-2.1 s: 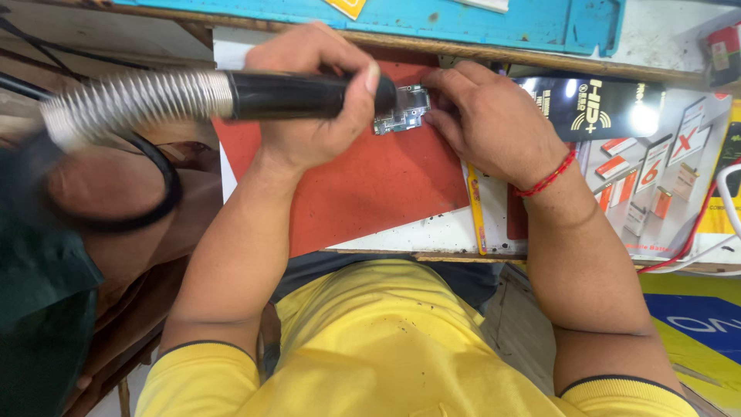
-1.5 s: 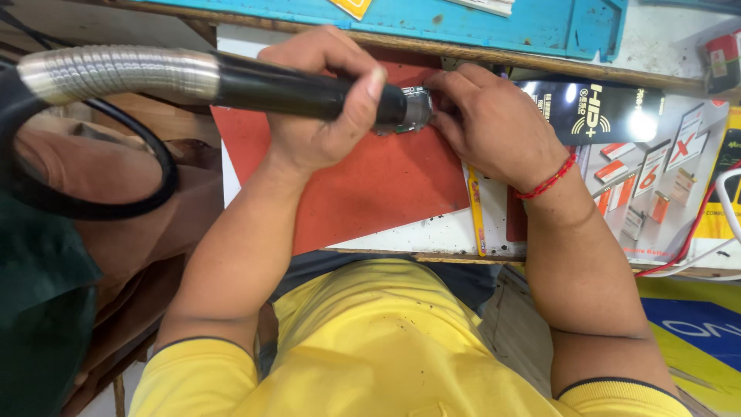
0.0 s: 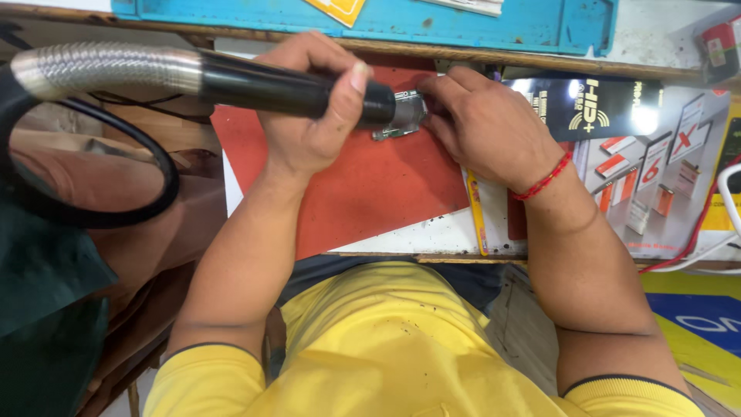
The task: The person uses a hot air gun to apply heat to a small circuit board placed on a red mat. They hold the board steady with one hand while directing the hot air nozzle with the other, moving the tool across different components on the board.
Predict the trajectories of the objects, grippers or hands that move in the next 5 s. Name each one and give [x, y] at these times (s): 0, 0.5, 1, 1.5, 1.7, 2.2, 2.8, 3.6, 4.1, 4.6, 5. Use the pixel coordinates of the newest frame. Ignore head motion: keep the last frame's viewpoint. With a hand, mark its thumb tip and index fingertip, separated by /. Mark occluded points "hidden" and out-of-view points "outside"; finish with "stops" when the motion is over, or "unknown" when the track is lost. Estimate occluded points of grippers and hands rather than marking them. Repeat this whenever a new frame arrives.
black hot air gun: [284, 91] [294, 104] [297, 103] [289, 99] [295, 112] [294, 100] [289, 100] [298, 106] stops
left hand: [363, 71]/[350, 76] [364, 77]/[351, 83] [370, 81]/[357, 84] [360, 79]/[346, 82] [367, 84]/[352, 87] [364, 75]/[349, 82] [355, 66]/[342, 66] [368, 74]/[351, 74] [375, 91]/[360, 90] [376, 97]/[364, 96] [372, 84]/[357, 83]

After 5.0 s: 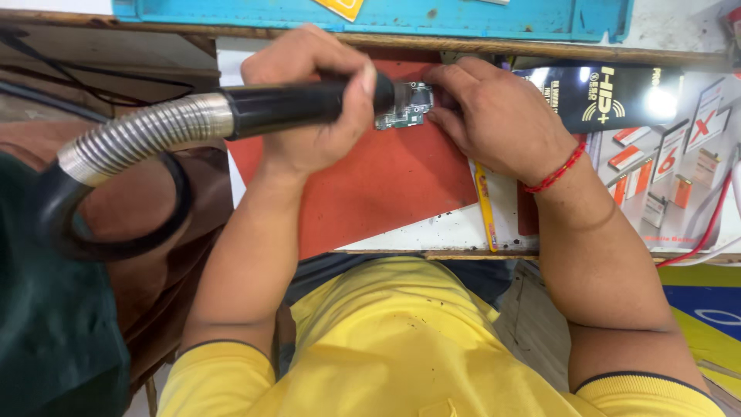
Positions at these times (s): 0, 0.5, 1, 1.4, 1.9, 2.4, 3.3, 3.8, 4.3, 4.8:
black hot air gun: [298, 104] [288, 95] [279, 94] [272, 91] [278, 90] [285, 98] [285, 91] [279, 86] [277, 83] [275, 78]
left hand: [373, 76]/[357, 76] [363, 74]/[350, 74] [360, 66]/[345, 71] [357, 60]/[342, 65] [354, 60]/[343, 63] [363, 73]/[351, 73] [361, 61]/[348, 64] [364, 65]/[348, 68] [363, 69]/[350, 72] [356, 52]/[346, 57]

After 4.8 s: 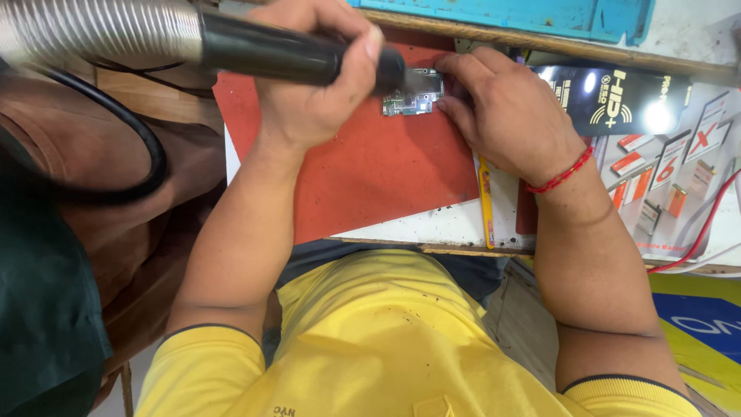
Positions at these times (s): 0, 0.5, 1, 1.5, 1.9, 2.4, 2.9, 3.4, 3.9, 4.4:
black hot air gun: [287, 56] [291, 59] [292, 71] [291, 72] [290, 68] [300, 74] [298, 72] [291, 65] [298, 70] [297, 74]
left hand: [375, 35]/[363, 40] [372, 36]/[354, 40] [372, 54]/[357, 59] [378, 59]/[360, 64] [373, 50]/[356, 52] [383, 62]/[366, 61] [385, 53]/[369, 52] [377, 40]/[363, 42] [378, 43]/[364, 44] [379, 48]/[365, 49]

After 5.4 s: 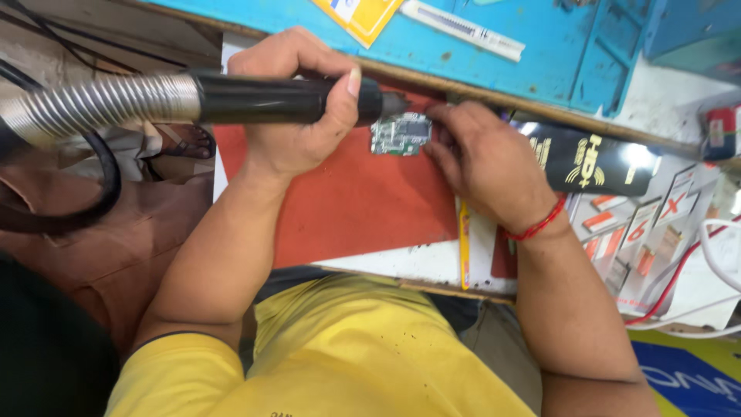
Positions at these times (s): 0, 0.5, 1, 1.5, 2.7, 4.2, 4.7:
black hot air gun: [276, 101] [268, 116] [293, 110] [268, 92] [265, 95] [272, 96] [279, 103]
left hand: [358, 82]/[345, 80] [353, 109]/[346, 100] [364, 105]/[359, 107] [349, 91]/[342, 91] [348, 81]/[338, 75] [355, 85]/[339, 78] [360, 100]/[347, 93]

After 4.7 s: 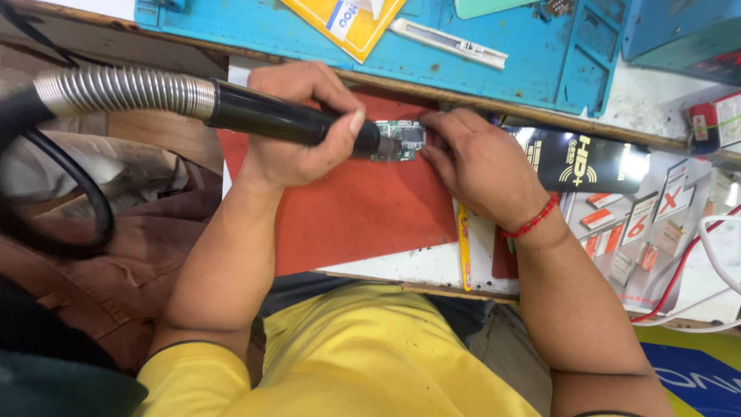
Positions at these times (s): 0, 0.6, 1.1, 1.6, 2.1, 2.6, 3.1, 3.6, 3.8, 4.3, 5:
black hot air gun: [284, 120] [273, 119] [279, 124] [278, 121] [280, 111] [281, 109] [280, 104] [275, 110] [283, 112] [281, 116] [270, 117]
left hand: [360, 114]/[347, 109] [349, 108]/[338, 106] [355, 121]/[345, 116] [357, 121]/[346, 119] [357, 107]/[342, 108] [357, 110]/[345, 111] [353, 92]/[340, 95] [353, 96]/[341, 97] [353, 90]/[340, 92] [358, 94]/[347, 90] [352, 96]/[338, 94]

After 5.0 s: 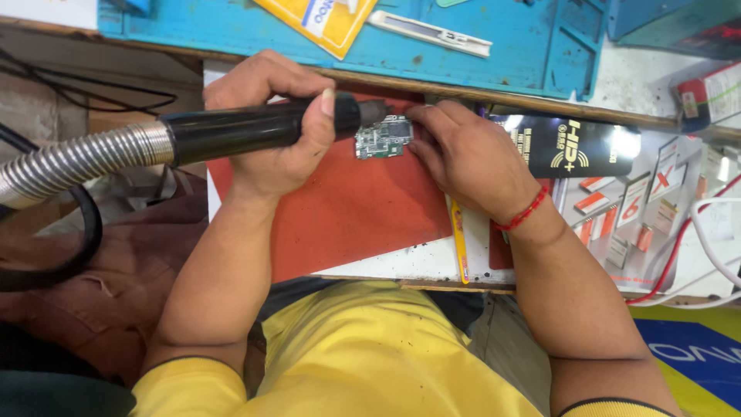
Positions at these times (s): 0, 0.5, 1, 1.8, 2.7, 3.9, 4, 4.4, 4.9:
black hot air gun: [252, 129] [256, 137] [254, 126] [253, 126] [248, 119] [241, 118] [239, 113] [267, 137] [248, 117]
left hand: [335, 102]/[321, 100] [339, 113]/[325, 108] [335, 121]/[325, 115] [331, 103]/[318, 102] [329, 102]/[316, 104] [321, 102]/[313, 98] [318, 89]/[308, 90] [343, 111]/[332, 108] [328, 104]/[320, 103]

